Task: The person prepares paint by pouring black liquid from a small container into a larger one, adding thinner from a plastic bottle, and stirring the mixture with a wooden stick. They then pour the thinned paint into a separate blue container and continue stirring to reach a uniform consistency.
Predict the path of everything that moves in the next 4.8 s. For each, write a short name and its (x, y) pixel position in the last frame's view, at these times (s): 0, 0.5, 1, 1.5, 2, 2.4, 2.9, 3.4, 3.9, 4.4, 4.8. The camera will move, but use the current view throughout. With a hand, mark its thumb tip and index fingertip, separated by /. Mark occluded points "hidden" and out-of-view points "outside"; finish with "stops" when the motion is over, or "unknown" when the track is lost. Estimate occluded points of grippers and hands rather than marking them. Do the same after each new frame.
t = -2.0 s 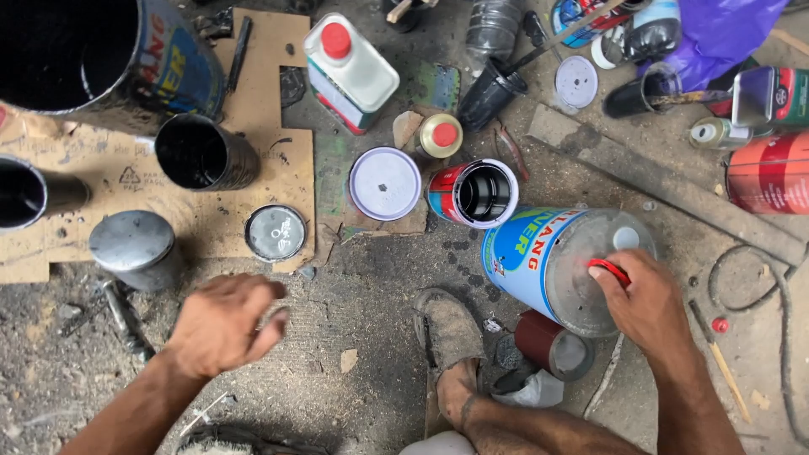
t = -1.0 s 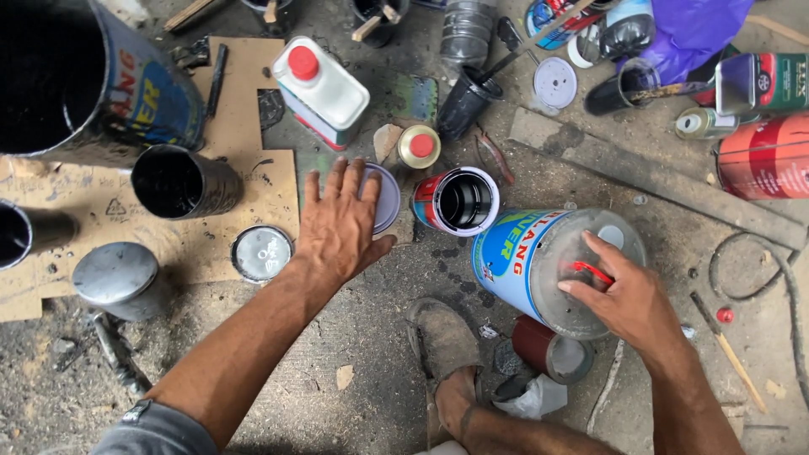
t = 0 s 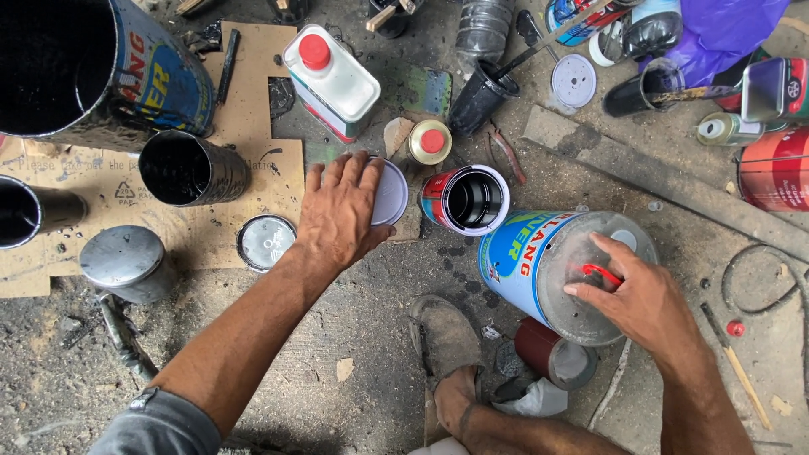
large blue thinner can with red handle: (565, 274) (564, 270) (592, 253) (601, 236) (616, 252) (632, 269) (673, 305) (665, 304) (595, 276) (583, 272) (593, 265)
left hand: (393, 234)/(379, 160) (391, 237)/(377, 155) (350, 261)/(331, 177) (285, 287)/(261, 210) (271, 290)/(249, 215) (272, 289)/(248, 214) (277, 289)/(259, 215) (283, 288)/(259, 213) (266, 290)/(248, 219) stops
right hand: (571, 291)/(592, 237) (565, 281)/(584, 225) (541, 255)/(548, 205) (530, 222)/(547, 200) (534, 231)/(549, 206) (541, 240)/(564, 209) (578, 274)/(611, 239) (583, 272)/(604, 228) (521, 255)/(553, 222) (507, 246)/(538, 219) (507, 230)/(531, 203)

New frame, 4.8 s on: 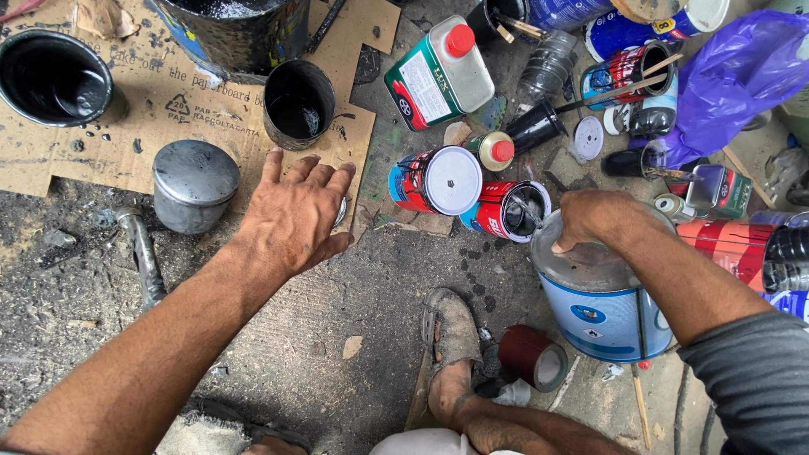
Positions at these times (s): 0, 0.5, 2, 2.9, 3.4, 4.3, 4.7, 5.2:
left hand: (349, 242)/(348, 169) (347, 242)/(346, 169) (344, 242)/(345, 170) (344, 243)/(346, 169) (346, 242)/(348, 170) (346, 241)/(333, 194) (332, 258)/(311, 231) (328, 260)/(307, 233)

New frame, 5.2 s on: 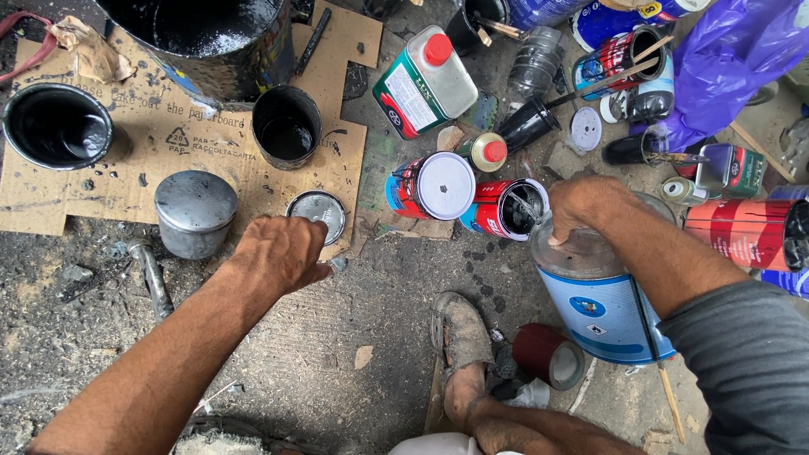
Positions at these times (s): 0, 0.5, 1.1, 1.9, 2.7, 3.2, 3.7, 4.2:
large blue thinner can with red handle: (602, 284) (602, 285) (601, 284) (602, 283) (603, 281) (603, 278) (627, 259) (633, 261)
left hand: (328, 274)/(306, 249) (327, 274)/(308, 250) (326, 274)/(307, 251) (327, 273)/(307, 249) (328, 271)/(308, 249) (404, 222)/(378, 201) (433, 44)/(413, 4) (431, 27)/outside
right hand: (559, 243)/(577, 222) (550, 237)/(568, 215) (544, 235)/(564, 212) (540, 236)/(564, 211) (540, 239)/(567, 212) (538, 240)/(570, 215) (572, 246)/(575, 226) (586, 265)/(597, 230)

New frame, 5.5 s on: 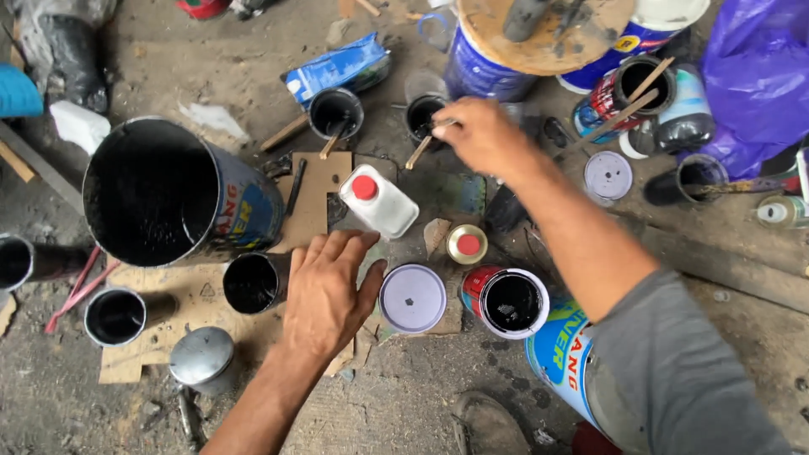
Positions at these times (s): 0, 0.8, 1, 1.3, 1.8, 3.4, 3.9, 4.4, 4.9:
short wooden stick: (441, 125) (605, 271) (597, 297) (569, 302) (535, 169) (453, 144) stops
long paint-stained stirring stick: (607, 126) (607, 126) (607, 126) (607, 126) (607, 126) (626, 196) (528, 294) (572, 289) (623, 342)
left hand: (382, 266)/(378, 240) (312, 411)/(313, 386) (338, 414)/(339, 391) (352, 394)/(355, 384) (407, 198)/(409, 159) (287, 444)/(286, 432) (386, 366)/(384, 342) (359, 387)/(357, 372) (370, 381)/(376, 339)
right hand: (437, 132)/(435, 121) (638, 289)/(632, 264) (634, 307)/(625, 290) (608, 307)/(596, 293) (552, 187)/(550, 163) (677, 203)/(665, 193) (535, 322)/(521, 297) outside/(771, 337) (794, 415)/(713, 370)

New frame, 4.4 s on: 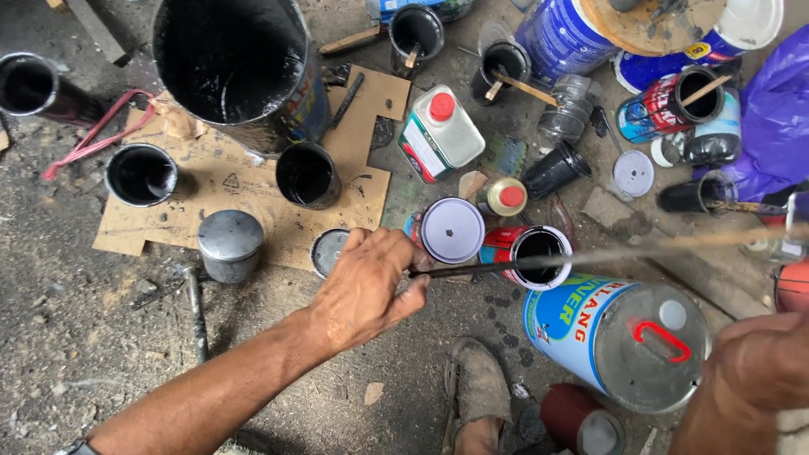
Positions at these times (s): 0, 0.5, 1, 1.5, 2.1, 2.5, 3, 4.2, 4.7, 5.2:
long paint-stained stirring stick: (600, 255) (645, 305) (593, 268) (578, 269) (581, 273) (591, 281) (584, 278) (589, 271) (588, 278) (578, 278)
left hand: (424, 282)/(415, 273) (414, 290)/(421, 256) (377, 281)/(367, 274) (376, 285)/(365, 277) (369, 287)/(359, 279) (363, 287)/(352, 279) (359, 286)/(348, 279) (351, 288)/(339, 283) (383, 282)/(370, 260) (471, 274)/(460, 213)
right hand: outside/(761, 326) outside/(746, 323) (590, 266)/(580, 255) (576, 271)/(566, 268) (576, 276)/(566, 272) (586, 281)/(575, 279) (580, 278)/(570, 271) (581, 270)/(572, 265) (580, 278)/(570, 275) (574, 277)/(563, 277)

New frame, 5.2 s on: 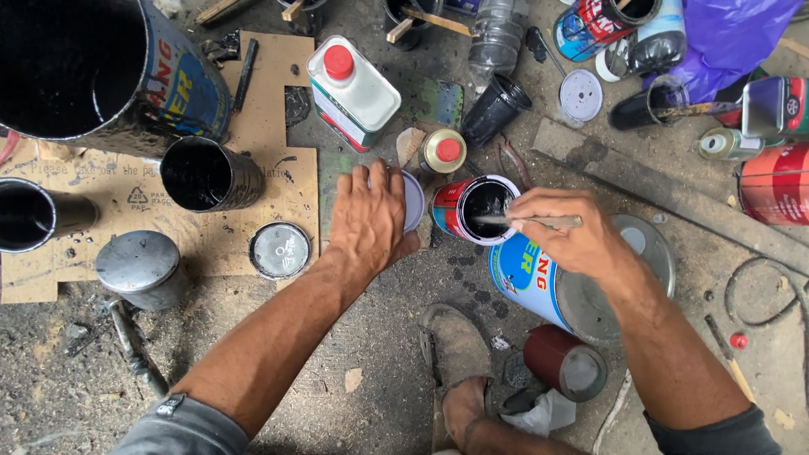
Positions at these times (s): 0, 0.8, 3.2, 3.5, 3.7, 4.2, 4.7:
lavender paint can lid: (402, 200) (291, 180) (299, 193) stops
left hand: (416, 240)/(391, 177) (255, 160)/(290, 168) unknown
right hand: (520, 222)/(507, 225) (516, 221)/(504, 226) (526, 212)/(514, 211) (518, 210)/(508, 204) (517, 223)/(508, 218) (516, 215)/(507, 206) (525, 212)/(516, 207)

